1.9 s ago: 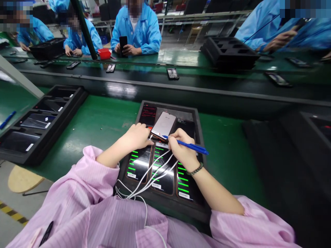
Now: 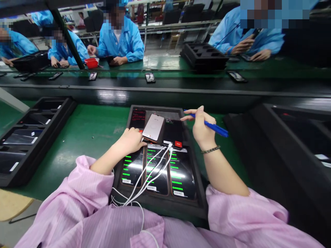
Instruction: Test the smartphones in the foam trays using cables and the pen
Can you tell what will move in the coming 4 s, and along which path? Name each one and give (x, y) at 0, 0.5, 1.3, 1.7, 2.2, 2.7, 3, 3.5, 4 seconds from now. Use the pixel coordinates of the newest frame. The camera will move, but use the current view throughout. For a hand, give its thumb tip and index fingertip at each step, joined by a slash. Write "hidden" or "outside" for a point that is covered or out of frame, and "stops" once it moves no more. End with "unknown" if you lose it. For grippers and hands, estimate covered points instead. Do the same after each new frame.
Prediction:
blue pen: (208, 124) (203, 129) (196, 136) (192, 135) (193, 134) (195, 133) (191, 132) stops
bunch of white cables: (153, 172) (153, 172) (153, 172) (153, 172) (153, 172) (144, 188) (143, 189) (141, 194) (145, 187)
white cable: (115, 191) (115, 190) (114, 151) stops
left hand: (145, 143)/(140, 143) (144, 142)/(139, 142) (166, 166)/(156, 151) (168, 169)/(158, 158) (168, 163)/(157, 150) (175, 157)/(162, 149) (174, 153)/(162, 148) (173, 149)/(163, 146) (175, 143)/(168, 144)

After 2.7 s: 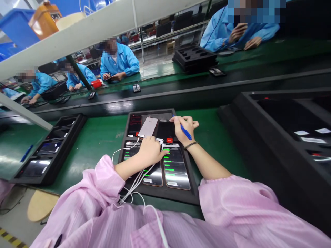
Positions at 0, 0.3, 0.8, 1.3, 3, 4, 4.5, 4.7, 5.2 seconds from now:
blue pen: (184, 129) (181, 129) (179, 128) (180, 128) (158, 129) (172, 170) (176, 170) (171, 171) (170, 185)
bunch of white cables: (139, 178) (138, 180) (137, 184) (140, 178) (59, 197) (78, 162) (87, 158) (92, 155) (102, 150)
left hand: (167, 151)/(156, 147) (166, 148)/(157, 146) (165, 145)/(158, 144) (165, 140)/(161, 141) (59, 158)/(61, 163) (79, 164)/(76, 162) unknown
right hand: (175, 118)/(168, 123) (173, 119)/(167, 122) (173, 119)/(167, 122) (173, 118)/(167, 122) (147, 128)/(147, 132) (156, 159)/(153, 161) (159, 159)/(154, 160) (156, 162)/(153, 162) (154, 174)/(148, 175)

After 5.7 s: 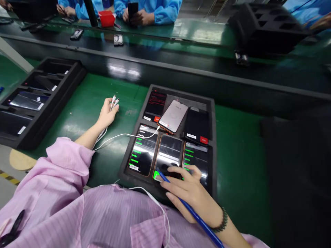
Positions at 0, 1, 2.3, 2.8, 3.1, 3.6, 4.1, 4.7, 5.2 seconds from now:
blue pen: (191, 210) (199, 126) (211, 132) (182, 136) (181, 130) (180, 129) (182, 130) (184, 130) (187, 129)
bunch of white cables: (105, 127) (106, 125) (112, 117) (112, 117) (112, 117) (112, 117) (108, 125) (107, 134) (107, 134)
white cable: (126, 134) (126, 134) (123, 133) (123, 133) (124, 133) (132, 137) (114, 129) hidden hidden
left hand: (119, 106)/(115, 103) (117, 102)/(115, 95) (164, 128)/(155, 126) (161, 127)/(156, 128) (161, 126)/(155, 130) (148, 125)/(141, 131) (124, 111)/(118, 111) (156, 139)/(150, 142) (159, 136)/(155, 136)
right hand: (171, 188)/(161, 185) (185, 117)/(177, 112) (193, 119)/(184, 120) (170, 129)/(173, 124) (168, 129)/(175, 120) (167, 128)/(175, 120) (171, 126)/(175, 119) (172, 127)/(173, 120) (177, 125)/(175, 117)

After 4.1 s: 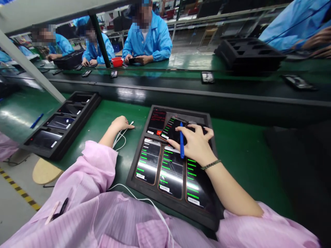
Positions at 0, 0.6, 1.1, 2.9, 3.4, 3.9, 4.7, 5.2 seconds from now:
blue pen: (182, 141) (183, 141) (186, 140) (169, 103) (177, 102) (166, 108) (157, 117) (157, 116)
bunch of white cables: (118, 138) (117, 146) stops
left hand: (131, 127)/(127, 127) (159, 149)/(154, 152) (162, 146)/(159, 147) (127, 127)/(129, 131) (125, 127)/(128, 129) (135, 135)/(129, 141) (139, 136)/(136, 137) (139, 136)/(136, 138)
right hand: (171, 137)/(175, 132) (172, 139)/(173, 133) (176, 137)/(175, 131) (160, 108)/(164, 109) (158, 103)/(172, 100) (156, 108)/(166, 106) (153, 113)/(157, 114) (153, 113)/(157, 114)

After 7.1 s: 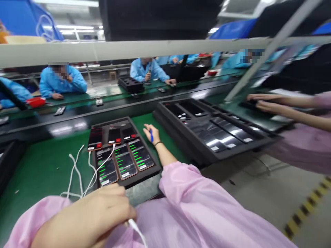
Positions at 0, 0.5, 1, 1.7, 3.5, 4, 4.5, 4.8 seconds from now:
blue pen: (152, 136) (149, 137) (148, 137) (147, 138) (148, 137) (148, 137) (124, 141) (103, 151)
left hand: (127, 218)/(134, 228) (114, 236)/(123, 232) (104, 224)/(102, 233) (112, 235)/(118, 236) (77, 182)/(93, 175) (69, 199)/(83, 174) (84, 153)/(82, 156) (88, 153)/(83, 158)
right hand: (143, 127)/(144, 127) (139, 132)/(142, 134) (139, 133)/(145, 135) (138, 134)/(144, 135) (138, 134)/(143, 135) (138, 133)/(143, 134) (112, 140)/(114, 141) (98, 152)/(95, 153)

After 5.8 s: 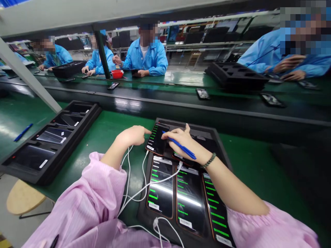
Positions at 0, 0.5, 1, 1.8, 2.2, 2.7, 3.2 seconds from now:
blue pen: (180, 145) (176, 153) (176, 155) (176, 157) (185, 154) (180, 150) (174, 150)
left hand: (142, 138)/(150, 134) (144, 138)/(151, 134) (143, 136)/(150, 130) (144, 137)/(149, 130) (147, 152)/(153, 146) outside outside
right hand: (170, 141)/(162, 140) (167, 147)/(159, 145) (167, 149)/(158, 146) (167, 152)/(156, 149) (173, 147)/(163, 142) (171, 147)/(163, 143) (167, 148)/(158, 141)

